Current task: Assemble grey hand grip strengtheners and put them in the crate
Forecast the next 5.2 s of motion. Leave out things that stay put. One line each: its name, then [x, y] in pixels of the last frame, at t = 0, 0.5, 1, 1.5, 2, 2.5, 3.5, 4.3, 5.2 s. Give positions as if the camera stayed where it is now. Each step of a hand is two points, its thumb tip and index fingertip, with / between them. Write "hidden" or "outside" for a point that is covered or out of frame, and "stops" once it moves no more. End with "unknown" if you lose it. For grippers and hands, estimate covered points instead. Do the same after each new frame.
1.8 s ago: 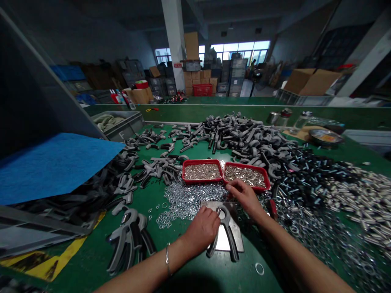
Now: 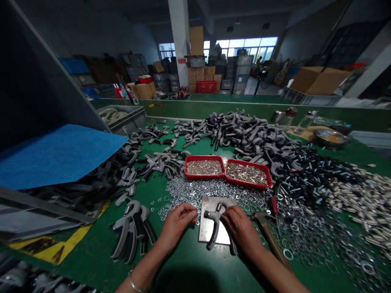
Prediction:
grey and black hand grip strengthener: [218, 220] [214, 218] [214, 213] [214, 215] [214, 215] [216, 220] [221, 215] [223, 215] [221, 219]
claw hammer with wooden handle: [271, 237] [271, 237] [271, 237] [271, 237] [271, 237] [271, 231] [260, 231] [262, 223] [239, 209]
left hand: [197, 212]/[196, 212] [203, 216]/[201, 217] [203, 225]/[202, 226] [210, 232]/[212, 234] [206, 232]/[208, 234] [207, 220]/[206, 218] [221, 195]/[222, 200] [221, 201]/[222, 204] [214, 214]/[213, 213]
right hand: [224, 216]/[222, 220] [222, 215]/[221, 219] [227, 217]/[224, 219] [229, 213]/[223, 215] [229, 213]/[223, 211] [272, 242]/[277, 244] [260, 235]/[253, 247] [257, 228]/[251, 233] [240, 215]/[241, 224]

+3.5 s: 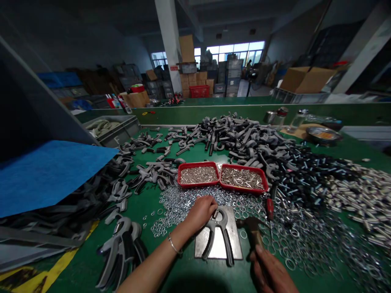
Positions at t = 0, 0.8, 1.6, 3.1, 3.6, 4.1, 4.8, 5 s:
grey and black hand grip strengthener: [217, 226] [220, 226] [218, 231] [121, 244] stops
claw hammer with wooden handle: [258, 243] [259, 234] [234, 220] [248, 262] stops
silver coil spring: hidden hidden hidden hidden hidden [292, 222] [215, 262] [205, 268]
left hand: [216, 205]/[217, 209] [217, 211]/[218, 214] [210, 226]/[209, 225] unknown
right hand: [258, 248]/[253, 260] [255, 240]/[250, 245] [236, 227]/[238, 236] [256, 241]/[259, 249] outside/[389, 252] [301, 226]/[295, 221] [220, 260]/[221, 267] [208, 269]/[209, 271]

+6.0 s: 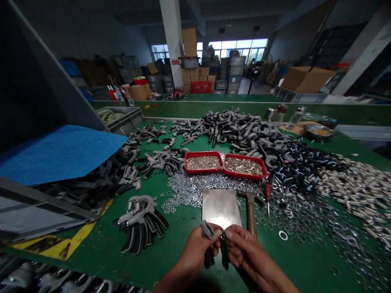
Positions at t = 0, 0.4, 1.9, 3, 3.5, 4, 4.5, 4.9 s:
grey and black slotted grip handle: [208, 234] [206, 232] [218, 242] [224, 238] [223, 236] [243, 228] [238, 232] [229, 221]
silver coil spring: [224, 235] [235, 228] [236, 244] [238, 228] [222, 214] [236, 214] [234, 216] [222, 206]
small metal washer: hidden hidden hidden hidden hidden [258, 229] [244, 232] hidden
left hand: [220, 231]/[221, 234] [216, 238]/[214, 222] [233, 240]/[230, 244] [233, 246]/[230, 229] [229, 221]/[232, 232] [246, 217]/[248, 222] [242, 219]/[242, 222] [231, 209]/[230, 214]
right hand: [229, 233]/[230, 240] [232, 229]/[231, 228] [244, 242]/[239, 246] [233, 229]/[232, 226] [288, 245]/[284, 243] [266, 225]/[256, 221] [245, 240]/[244, 232] [252, 234]/[244, 221]

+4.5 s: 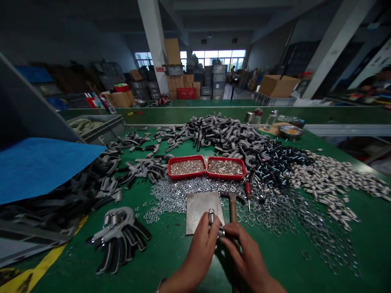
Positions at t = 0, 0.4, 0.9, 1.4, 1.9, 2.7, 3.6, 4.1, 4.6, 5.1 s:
grey and black slotted grip handle: [216, 232] [208, 222] [214, 221] [215, 222] [212, 228] [206, 233] [200, 231] [198, 232] [200, 221] [204, 212]
silver coil spring: [211, 216] [201, 208] [209, 207] [206, 204] [203, 209] [208, 230] [204, 219] [196, 217] [197, 206] [205, 205]
adjusting screw with black knob: hidden hidden hidden [227, 221] [224, 231] [218, 238] [212, 242] [209, 235] [209, 217] [211, 214]
left hand: [218, 219]/[220, 222] [209, 210]/[210, 215] [217, 208]/[218, 217] [213, 205]/[217, 213] [213, 212]/[215, 220] [212, 231]/[216, 235] [212, 226]/[208, 231] [203, 219]/[202, 227] [202, 206]/[203, 211] [208, 203]/[210, 205]
right hand: [222, 238]/[222, 231] [231, 232]/[224, 221] [270, 168]/[273, 169] [228, 228]/[224, 223] [227, 240]/[225, 236] [218, 226]/[214, 250] [210, 246]/[211, 245] [206, 247]/[209, 247] [206, 220]/[210, 230] [212, 208]/[210, 229]

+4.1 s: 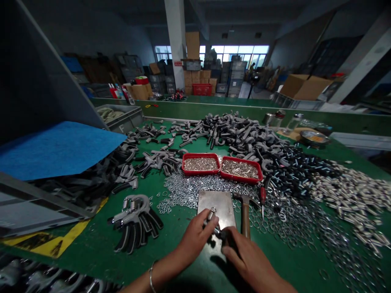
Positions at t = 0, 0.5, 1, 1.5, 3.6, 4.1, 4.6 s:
grey and black slotted grip handle: [213, 230] [215, 219] [220, 211] [222, 206] [213, 204] [216, 205] [216, 207]
silver coil spring: [211, 215] [213, 204] [221, 205] [219, 194] hidden [224, 202] [225, 203]
adjusting screw with black knob: [223, 234] [225, 217] [227, 214] [229, 206] hidden [217, 214] [217, 215]
left hand: [218, 218]/[216, 225] [218, 205]/[218, 209] [225, 203]/[226, 205] [222, 197]/[224, 199] [238, 222]/[236, 226] [213, 197]/[213, 201] [214, 201]/[214, 201]
right hand: [221, 246]/[221, 246] [223, 219]/[224, 230] [228, 209]/[223, 229] [227, 208]/[228, 216] [240, 235]/[235, 231] unknown

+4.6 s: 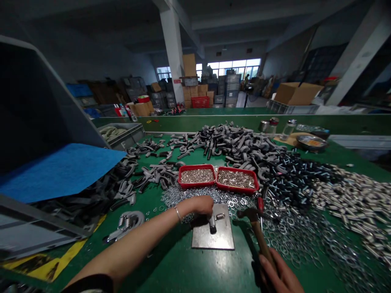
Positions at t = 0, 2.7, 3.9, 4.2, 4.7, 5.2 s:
grey and black slotted grip handle: [211, 221] [226, 231] [223, 257] [224, 282] [215, 229] [215, 229]
grey and black hooked grip handle: hidden [192, 144] [212, 236] [214, 253] [206, 219] [206, 219]
silver coil spring: [221, 216] [232, 213] [226, 236] [229, 249] [217, 216] [217, 216]
adjusting screw with black knob: [213, 230] hidden hidden hidden [225, 233] [225, 233]
left hand: [209, 215]/[209, 215] [193, 157]/[194, 145] [217, 247]/[214, 236] [220, 278]/[217, 252] [217, 202]/[213, 201] unknown

